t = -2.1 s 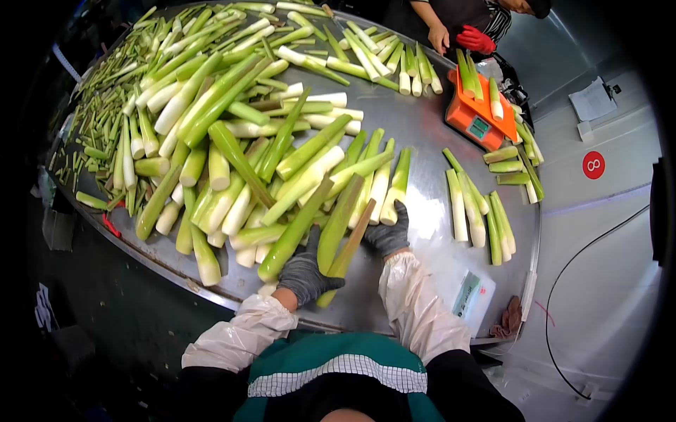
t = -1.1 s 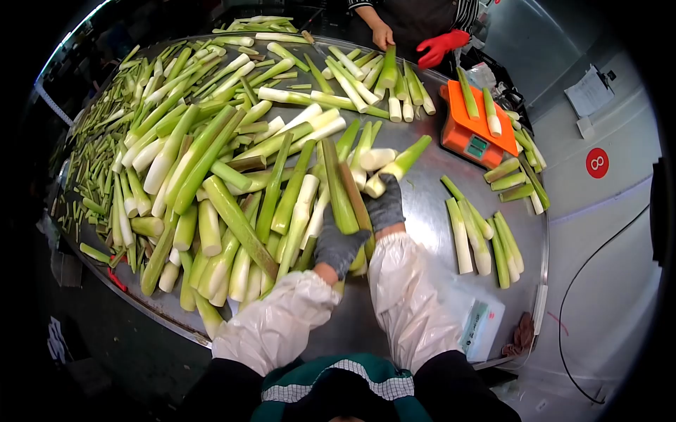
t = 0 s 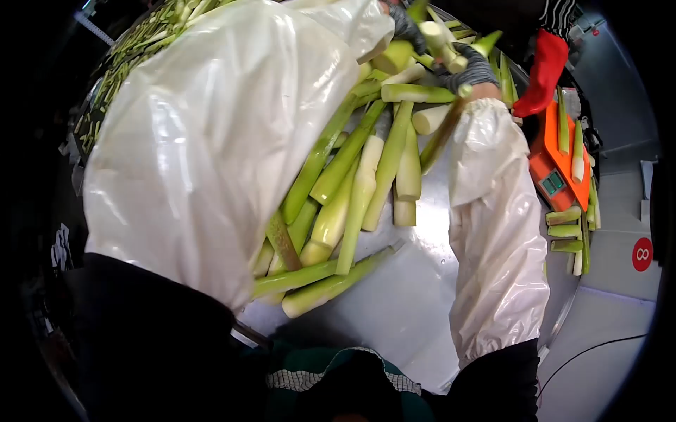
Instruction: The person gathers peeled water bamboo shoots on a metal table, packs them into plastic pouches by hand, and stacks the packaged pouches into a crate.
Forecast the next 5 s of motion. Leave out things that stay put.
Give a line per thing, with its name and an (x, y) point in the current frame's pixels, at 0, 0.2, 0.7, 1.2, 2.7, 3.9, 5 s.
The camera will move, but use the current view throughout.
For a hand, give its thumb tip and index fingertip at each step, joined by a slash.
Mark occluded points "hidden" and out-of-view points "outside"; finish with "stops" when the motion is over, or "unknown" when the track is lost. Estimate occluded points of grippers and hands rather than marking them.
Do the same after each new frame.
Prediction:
bunch of water bamboo shoots: (423, 51) (409, 53) (367, 59) (367, 59) (367, 59) hidden hidden
bunch of water bamboo shoots: (343, 185) (343, 185) (343, 185) (290, 198) (337, 156) (383, 68) (388, 58)
three water bamboo shoots: hidden hidden (303, 283) (303, 283) (303, 283) (303, 283) (350, 236)
left hand: (408, 88)/(397, 76) (404, 80)/(396, 68) (207, 186)/(183, 144) (211, 209)/(167, 188) (319, 223)/(310, 169) outside (327, 297)/(312, 250)
right hand: (456, 43)/(447, 46) (442, 44)/(435, 49) (440, 217)/(449, 210) (367, 192)/(348, 198) (384, 202)/(356, 183) (467, 60)/(460, 63) (315, 277)/(339, 245)

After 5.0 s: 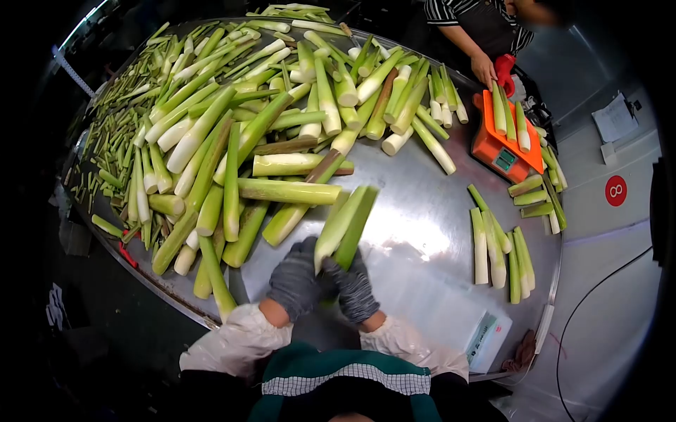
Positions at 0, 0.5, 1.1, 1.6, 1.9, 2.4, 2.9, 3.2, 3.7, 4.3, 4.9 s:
three water bamboo shoots: (343, 232) (387, 50) (375, 82) (375, 82) (375, 82) (375, 82) (375, 82) (375, 82) hidden hidden hidden
bunch of thick water bamboo shoots: (269, 195) (269, 195) (269, 195) (262, 207) (250, 212) (240, 200) (242, 191) (255, 200) (315, 84) (329, 103) (336, 91)
left hand: (337, 279)/(317, 245) (391, 72)/(375, 58) (195, 257)/(164, 235) (228, 306)/(201, 287) (190, 306)/(164, 283) (206, 192)/(196, 161) (231, 198)/(224, 156) (244, 213)/(225, 166) (318, 57)/(314, 40) (309, 72)/(311, 59) (303, 272)/(315, 269)
right hand: (325, 258)/(337, 238) (385, 54)/(388, 56) (354, 234)/(349, 230) (305, 181)/(299, 179) (301, 184)/(290, 184) (258, 187)/(261, 186) (260, 180)/(252, 178) (286, 182)/(271, 177) (362, 49)/(347, 50) (372, 52)/(371, 55) (395, 96)/(394, 85)

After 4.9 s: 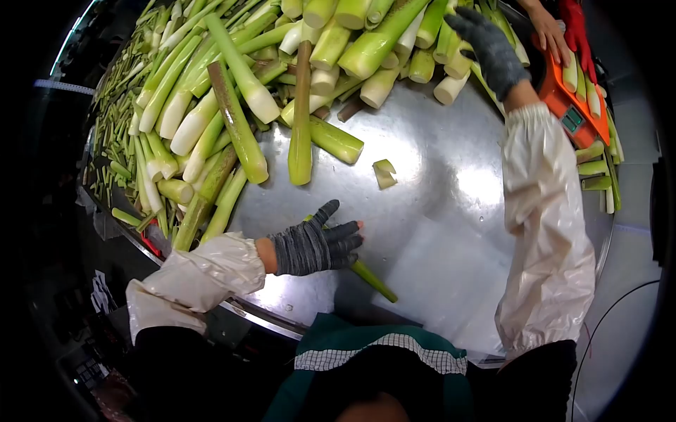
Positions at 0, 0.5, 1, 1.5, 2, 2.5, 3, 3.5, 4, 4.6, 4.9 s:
thin green bamboo shoot: (354, 264) (365, 159) (345, 159) outside hidden hidden hidden hidden hidden hidden hidden
stack of clear plastic pouches: (449, 280) (449, 280) (449, 280) (449, 280) (449, 280) (449, 280) (449, 280) (474, 284) (470, 275) (460, 276) (416, 250)
left hand: (335, 259)/(349, 255) (326, 154)/(349, 131) (312, 174)/(322, 147) (260, 34)/(245, 28) outside (451, 180)/(451, 110) (499, 264)/(533, 242) (478, 338)/(508, 306) (498, 297)/(512, 257) (483, 279)/(493, 247) (438, 236)/(439, 208)
right hand: (448, 26)/(443, 11) (543, 201)/(537, 186) (519, 286)/(515, 273) (480, 292)/(484, 279) (484, 327)/(489, 316) (479, 416)/(483, 406) outside (510, 370)/(518, 366) (520, 330)/(532, 333) (506, 326)/(519, 328) (476, 309)/(496, 304)

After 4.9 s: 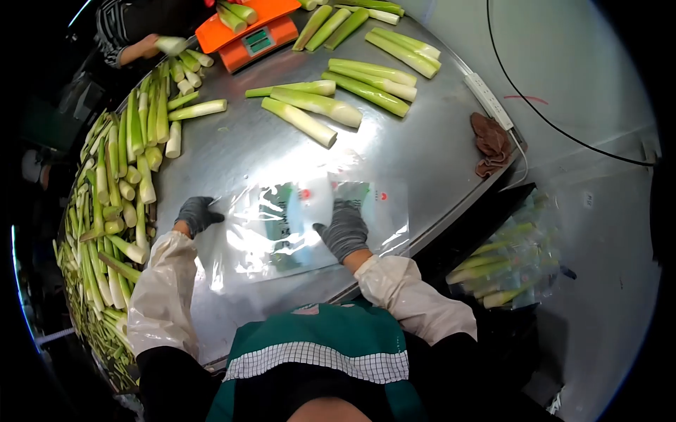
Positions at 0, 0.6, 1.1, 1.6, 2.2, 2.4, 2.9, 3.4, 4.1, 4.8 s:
stack of clear plastic pouches: (259, 237) (266, 259) (221, 282) (207, 288) (193, 289) stops
clear printed plastic pouch: hidden (319, 249) (260, 253) (242, 239) (243, 237) (239, 237) (229, 234) (230, 228) (212, 196) (210, 195)
three peeled water bamboo shoots: (306, 108) (306, 108) (306, 108) (306, 108) (306, 108) (306, 108) (306, 108) (306, 108) (297, 102) (293, 93)
left hand: (224, 220)/(216, 206) (274, 220)/(255, 194) (223, 240)/(223, 230) (199, 242)/(184, 219) (259, 256)/(248, 241) (253, 257)/(243, 241) (245, 266)/(223, 246) (276, 257)/(264, 249) (244, 223)/(225, 218) (241, 243)/(234, 230)
right hand: (318, 224)/(337, 201) (361, 217)/(383, 198) (289, 231)/(295, 214) (380, 204)/(385, 194) (304, 251)/(305, 245) (309, 232)/(310, 231) (288, 240)/(291, 243) (268, 247)/(283, 246) (282, 126)/(292, 86) (272, 97)/(263, 76)

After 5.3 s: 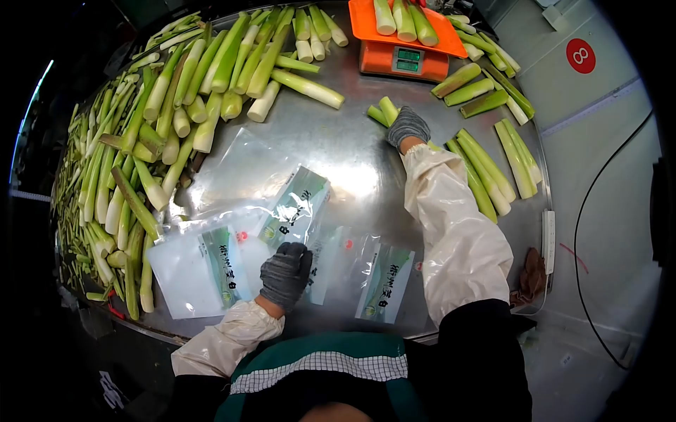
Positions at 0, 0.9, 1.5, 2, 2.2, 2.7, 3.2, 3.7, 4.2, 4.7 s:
clear printed plastic pouch: (280, 195) (282, 225) (299, 232) (302, 192) (299, 187) (298, 197) (298, 241) (288, 231) (290, 235) (288, 236)
three peeled water bamboo shoots: (401, 127) (396, 242) (403, 249) (394, 238) (392, 237) (395, 235) (395, 234) (388, 238) (372, 248) (364, 243)
left hand: (306, 253)/(303, 250) (325, 269)/(321, 265) (340, 283)/(338, 277) (328, 252)/(325, 242) (318, 240)/(311, 239) (336, 258)/(328, 259) (373, 267)/(369, 256) (351, 269)/(346, 263) (348, 286)/(342, 281) (355, 270)/(347, 254)
right hand: (392, 132)/(400, 116) (440, 235)/(438, 222) (442, 247)/(437, 236) (438, 243)/(431, 232) (436, 243)/(430, 233) (438, 242)/(432, 227) (434, 241)/(426, 228) (426, 254)/(422, 252) (372, 272)/(366, 267) (411, 256)/(413, 237)

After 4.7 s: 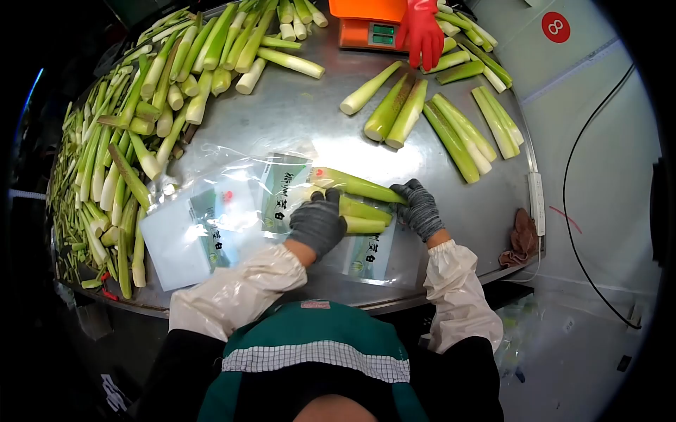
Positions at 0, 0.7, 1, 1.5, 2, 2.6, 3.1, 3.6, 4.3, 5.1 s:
clear printed plastic pouch: (272, 190) (268, 196) (273, 199) (339, 230) hidden outside (464, 400) (447, 373) (472, 396) (472, 396)
clear printed plastic pouch: (368, 253) (368, 253) (368, 253) (368, 253) (368, 253) (368, 253) (368, 253) (368, 253) (372, 234) (374, 234)
three peeled water bamboo shoots: (349, 200) (334, 204) (334, 209) (369, 257) hidden outside (460, 400) (446, 373) (468, 394) (468, 394)
left hand: (338, 218)/(330, 203) (329, 254)/(312, 246) (315, 232)/(328, 239) (303, 247)/(309, 249) (480, 215)/(479, 239) (544, 414)/(535, 417) (467, 373)/(462, 376) (439, 299)/(434, 302) (371, 263)/(369, 229) (396, 276)/(386, 254)
right hand: (395, 208)/(395, 189) (340, 173)/(342, 168) (344, 174)/(347, 175) (386, 201)/(385, 212) (569, 277)/(563, 295) outside (470, 411)/(468, 412) (481, 390)/(480, 388) (418, 255)/(423, 256) (406, 270)/(415, 277)

